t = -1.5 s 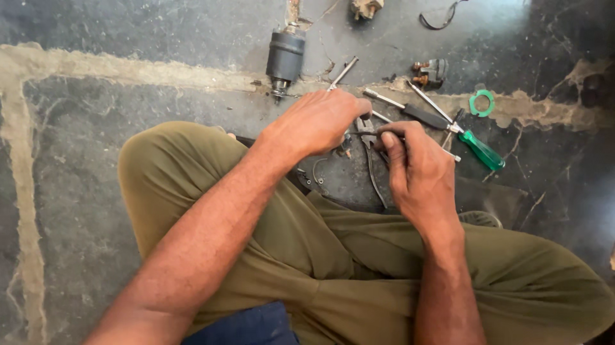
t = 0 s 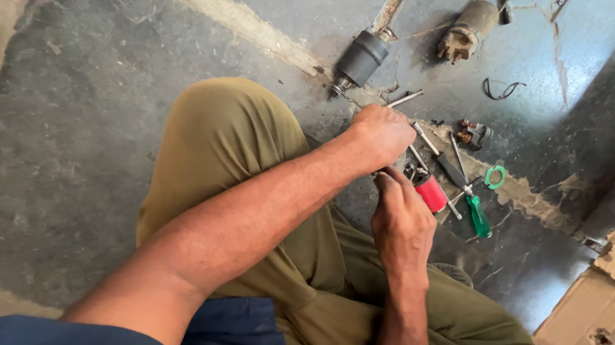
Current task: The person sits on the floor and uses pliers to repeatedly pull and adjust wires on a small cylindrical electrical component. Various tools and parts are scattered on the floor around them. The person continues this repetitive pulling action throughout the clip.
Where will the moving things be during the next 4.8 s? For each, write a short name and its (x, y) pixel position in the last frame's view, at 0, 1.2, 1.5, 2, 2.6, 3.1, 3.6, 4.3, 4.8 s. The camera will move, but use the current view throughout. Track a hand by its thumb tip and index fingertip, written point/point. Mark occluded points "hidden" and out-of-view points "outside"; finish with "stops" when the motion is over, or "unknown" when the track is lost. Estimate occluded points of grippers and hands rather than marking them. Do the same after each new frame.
pliers with one red handle: (394, 181) (394, 181) (394, 181) (394, 181) (394, 181) (394, 181) (396, 187) (428, 209) (437, 219)
thin steel rod (screwdriver blade): (381, 172) (403, 168) (405, 168) (401, 169) (417, 171) (418, 166) (411, 163) stops
left hand: (389, 146)/(391, 142) (401, 147)/(402, 143) (398, 145)/(400, 140) (401, 145)/(404, 143) (399, 161)/(403, 152) (393, 155)/(396, 153) (384, 164)/(394, 159) stops
right hand: (389, 187)/(386, 174) (404, 174)/(412, 167) (413, 176)/(422, 170) (404, 174)/(413, 167) (416, 177)/(430, 169) (357, 209)/(397, 188) (381, 199)/(415, 180) (404, 233)/(459, 203) (407, 238)/(461, 213)

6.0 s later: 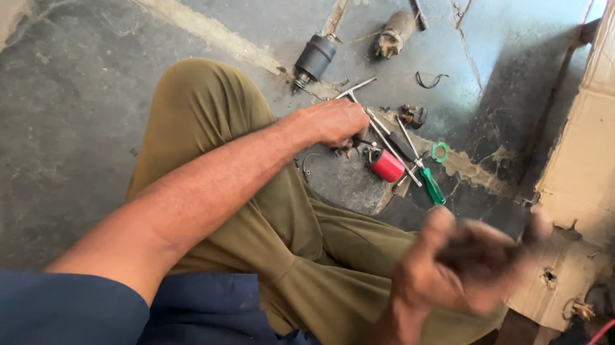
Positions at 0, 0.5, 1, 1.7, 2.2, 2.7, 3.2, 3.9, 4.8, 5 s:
pliers with one red handle: (480, 254) (493, 266) (511, 294) (417, 175) (427, 178) (399, 162) (374, 158) (362, 167) stops
silver cylindrical solenoid with terminals: (342, 145) (345, 147) (351, 148) (348, 140) (369, 130) (368, 108) (383, 93) (381, 127) (377, 119) (379, 120)
thin steel rod (screwdriver blade): (363, 142) (363, 145) (361, 149) (354, 170) (373, 160) (377, 141) (402, 114) (389, 149) (400, 158) (397, 159)
left hand: (346, 139)/(357, 137) (345, 141)/(356, 141) (346, 143)/(360, 145) (335, 153)/(346, 129) (361, 148)/(361, 113) (368, 128)/(359, 96) (393, 121)/(387, 79) (384, 147)/(383, 119) (380, 144)/(380, 109) (382, 147)/(382, 112)
right hand: (438, 219)/(515, 231) (444, 220)/(468, 230) (429, 232)/(454, 243) (374, 191)/(389, 194) (381, 191)/(396, 192) (374, 177)/(387, 173) (355, 180)/(381, 172) (393, 166)/(394, 177) (403, 177)/(400, 191) (398, 175)/(402, 184)

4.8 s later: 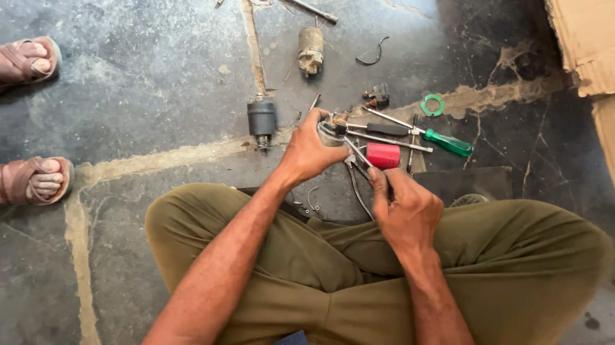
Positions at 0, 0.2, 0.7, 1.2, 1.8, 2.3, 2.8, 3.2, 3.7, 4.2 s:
silver cylindrical solenoid with terminals: (331, 131) (332, 131) (329, 130) (333, 142) (322, 159) (327, 158) (329, 156) (327, 159) stops
thin steel rod (screwdriver blade): (361, 156) (361, 158) (374, 165) (361, 171) (365, 175) (345, 162) (330, 150) (332, 152) (335, 146) (343, 138)
left hand: (346, 150)/(330, 119) (349, 152)/(333, 121) (351, 149)/(345, 125) (344, 164)/(336, 130) (317, 170)/(324, 148) (315, 162)/(326, 149) (323, 152)/(328, 145) (319, 153)/(329, 145) (331, 154)/(330, 138) (331, 154)/(335, 142)
right hand: (374, 171)/(384, 183) (371, 172)/(383, 175) (382, 172)/(392, 165) (361, 180)/(366, 169) (361, 179)/(365, 170) (344, 165)/(347, 157) (333, 154)/(337, 147) (331, 158)/(338, 150) (331, 155)/(337, 137) (347, 209)/(367, 179)

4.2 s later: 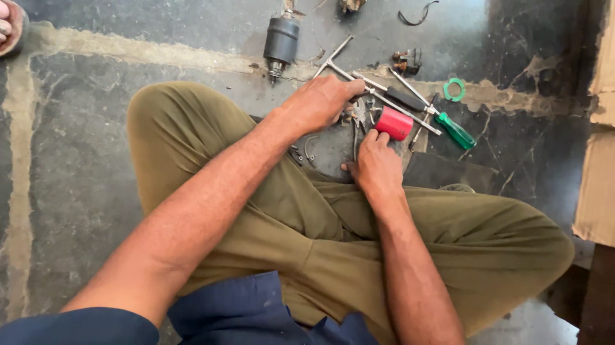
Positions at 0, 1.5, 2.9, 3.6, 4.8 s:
pliers with one red handle: (359, 127) (376, 109) (369, 112) (388, 104) (358, 123)
silver cylindrical solenoid with terminals: (344, 113) (344, 110) (342, 110) (341, 110) (359, 87)
thin steel rod (screwdriver blade): (366, 90) (357, 95) hidden (356, 92) (368, 119)
left hand: (348, 104)/(356, 93) (344, 102)/(351, 99) (343, 101)/(356, 98) (334, 106)/(351, 88) (367, 113)/(367, 76)
right hand: (342, 166)/(371, 142) (370, 150)/(390, 134) (358, 144)/(381, 139) (371, 143)/(393, 133) (370, 132)/(355, 132)

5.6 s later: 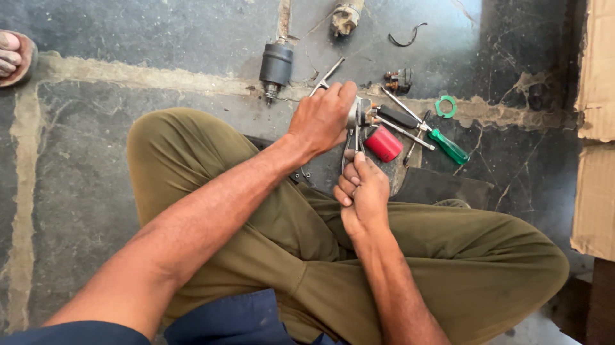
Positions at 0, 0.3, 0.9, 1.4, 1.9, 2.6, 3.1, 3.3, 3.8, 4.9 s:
silver cylindrical solenoid with terminals: (355, 112) (353, 107) (335, 78) (339, 79) (343, 113) (334, 138) (329, 143) (332, 142) (335, 142) (336, 146)
thin steel rod (screwdriver blade): (357, 136) (362, 127) (358, 135) (387, 135) (384, 140) (356, 139) (338, 128) (346, 121) (341, 131) (347, 133)
left hand: (340, 121)/(344, 99) (342, 116)/(340, 95) (337, 96)/(326, 72) (349, 103)/(332, 69) (341, 131)/(345, 104) (318, 137)/(333, 126) (325, 127)/(336, 120) (335, 121)/(345, 115) (332, 124)/(343, 116) (341, 136)/(349, 130)
right hand: (360, 155)/(347, 157) (366, 141)/(355, 150) (365, 151)/(362, 155) (389, 143)/(395, 136) (382, 145)/(392, 139) (357, 140)/(365, 134) (342, 126)/(349, 121) (349, 118)/(355, 116) (346, 128)/(352, 129) (342, 131)/(347, 125)

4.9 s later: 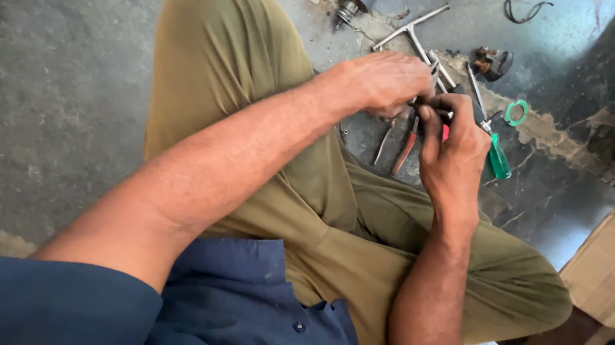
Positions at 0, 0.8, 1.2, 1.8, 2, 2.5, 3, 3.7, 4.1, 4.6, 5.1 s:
pliers with one red handle: (408, 119) (408, 119) (408, 119) (408, 119) (408, 119) (408, 119) (408, 119) (408, 119) (415, 107) (554, 128) (445, 131)
silver cylindrical solenoid with terminals: (392, 113) (391, 120) (398, 125) (400, 125) (400, 124) (397, 118) (399, 118) (397, 90) stops
thin steel rod (screwdriver blade): (432, 110) (438, 100) (453, 97) (448, 101) (443, 102) (427, 109) (422, 105) (423, 106) (422, 108) (419, 106) (415, 107)
left hand: (404, 105)/(414, 101) (415, 112)/(415, 102) (423, 105)/(420, 99) (415, 101)/(413, 95) (414, 101)/(412, 97) (401, 103)/(413, 101) (409, 108)/(409, 102) (401, 103)/(410, 101) stops
right hand: (427, 106)/(438, 101) (365, 124)/(411, 107) (381, 116)/(396, 115) (380, 116)/(396, 123) (382, 117)/(396, 122) (382, 115)/(397, 115) (378, 115)/(396, 112) (369, 140)/(410, 129) (378, 145)/(416, 129) (462, 167)/(512, 150) (425, 174)/(479, 130)

